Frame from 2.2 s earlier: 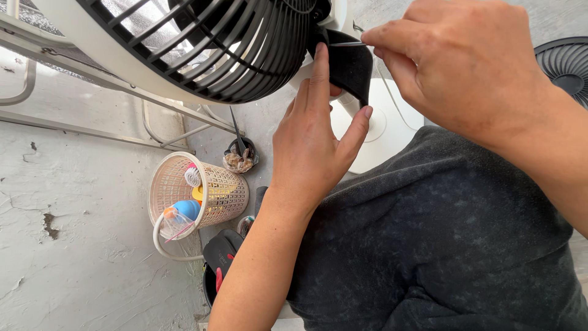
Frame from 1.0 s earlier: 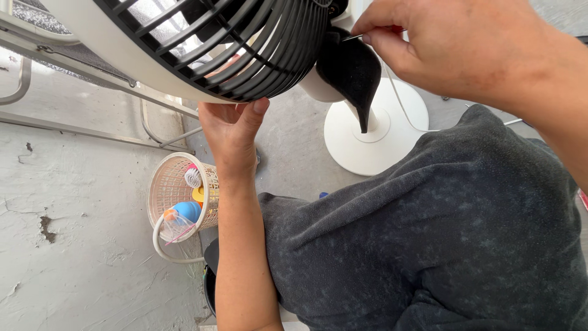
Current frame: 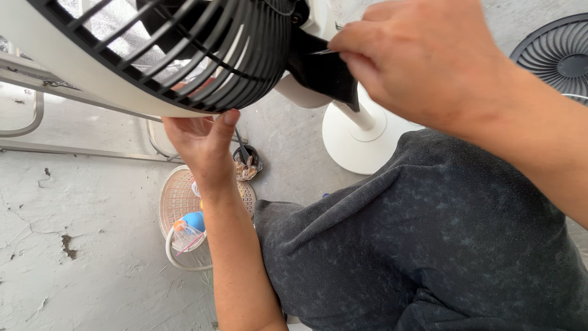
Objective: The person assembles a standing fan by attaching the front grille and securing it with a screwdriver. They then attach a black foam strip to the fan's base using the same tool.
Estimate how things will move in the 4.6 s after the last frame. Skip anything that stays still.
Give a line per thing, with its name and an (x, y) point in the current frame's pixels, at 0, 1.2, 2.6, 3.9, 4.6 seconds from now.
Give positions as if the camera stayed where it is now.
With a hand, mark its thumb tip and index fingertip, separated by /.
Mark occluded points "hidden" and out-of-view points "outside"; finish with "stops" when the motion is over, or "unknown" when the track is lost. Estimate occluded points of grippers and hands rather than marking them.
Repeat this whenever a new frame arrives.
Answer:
black foam strip: (323, 72) (364, 107) (328, 86) (342, 104) (331, 104)
red-handled screwdriver: (325, 52) (403, 97) (327, 58) (366, 61) (385, 72)
white standing fan with black grille: (179, 51) (187, 66) stops
left hand: (239, 110)/(201, 86) (318, 112)/(317, 114) (285, 93)/(298, 99) (301, 104)/(296, 101) (294, 109)/(297, 114)
right hand: (350, 55)/(346, 48) (431, 99)/(417, 92) (379, 58)/(373, 51) (399, 69)/(391, 50) (412, 79)/(409, 65)

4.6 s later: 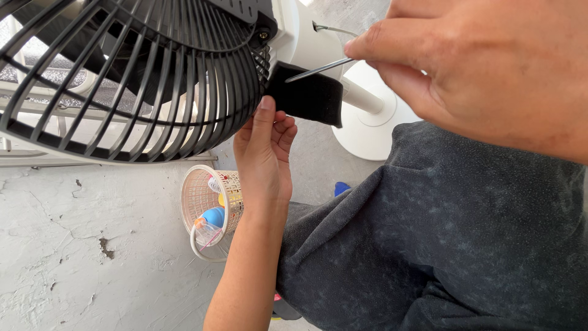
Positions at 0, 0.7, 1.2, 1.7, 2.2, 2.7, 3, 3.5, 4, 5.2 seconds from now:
black foam strip: (306, 94) (304, 76) (302, 74) (288, 84) (296, 76) (300, 64) (318, 37) (340, 110) (342, 122) (310, 65)
red-handled screwdriver: (338, 63) (309, 64) (301, 54) (280, 66) (287, 53) (301, 42) (324, 17) (345, 95) (393, 89) (322, 32)
white standing fan with black grille: (156, 74) (156, 74) (156, 74) (148, 74) (150, 72) (149, 71) (148, 72) (158, 74) (158, 74) (150, 56)
left hand: (266, 103)/(272, 108) (263, 102)/(271, 101) (248, 112)/(256, 103) (238, 114)/(222, 98) (238, 112)/(231, 107) (234, 112)/(223, 101) (232, 115)/(226, 104) (307, 132)/(300, 115) (314, 118)/(311, 112) (243, 111)/(188, 95)
right hand: (367, 67)/(363, 51) (356, 60)/(332, 49) (349, 45)/(326, 39) (321, 60)/(316, 54) (313, 47)/(305, 39) (344, 34)/(325, 23) (357, 28)/(349, 5) (389, 100)/(371, 86) (419, 84)/(411, 77) (320, 55)/(316, 46)

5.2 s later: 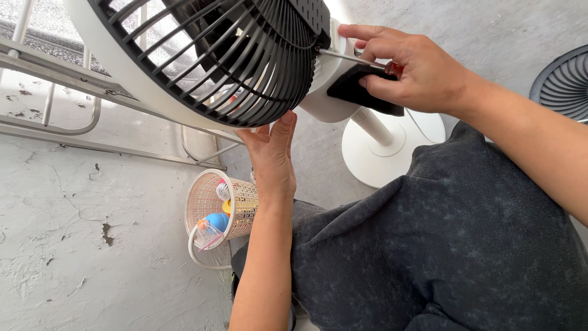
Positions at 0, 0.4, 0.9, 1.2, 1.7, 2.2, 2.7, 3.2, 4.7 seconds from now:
black foam strip: (356, 88) (355, 89) (356, 89) (367, 96) (369, 94) (345, 155) (251, 95) (265, 106) (408, 100)
red-handled screwdriver: (372, 63) (374, 66) (376, 66) (394, 69) (400, 64) (364, 132) (325, 104) (337, 95) (364, 104)
white standing fan with black grille: (221, 57) (213, 57) (236, 48) (323, 28) outside outside outside outside outside
left hand: (292, 115)/(241, 96) (287, 116)/(233, 95) (291, 101)/(215, 78) (304, 95)/(212, 58) (291, 102)/(172, 51) (268, 155)/(242, 87) (236, 92)/(250, 80) (245, 96)/(257, 77) (392, 110)/(390, 97)
right hand: (367, 81)/(364, 74) (366, 83)/(355, 72) (368, 82)/(360, 72) (372, 81)/(367, 67) (375, 78)/(374, 68) (349, 143)/(349, 134) (317, 116)/(312, 92) (311, 75)/(296, 45) outside

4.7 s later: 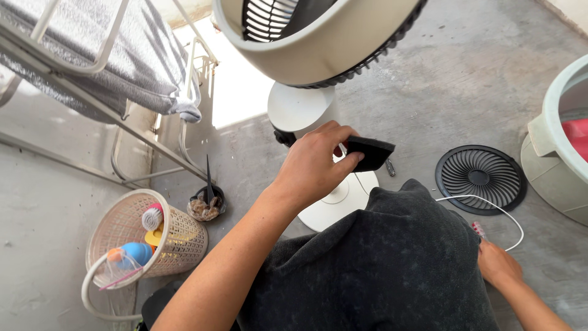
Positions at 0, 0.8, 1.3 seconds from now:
black foam strip: (369, 153) (358, 173) (358, 180)
red-handled screwdriver: (338, 151) (333, 167) (335, 174)
toothbrush with pink bristles: (481, 234) (516, 246) (508, 238)
left hand: (359, 158)/(356, 150) (353, 175)/(349, 163) (353, 181)/(348, 171)
right hand: (479, 251)/(479, 247) (486, 267)/(498, 267) (515, 259)/(518, 257)

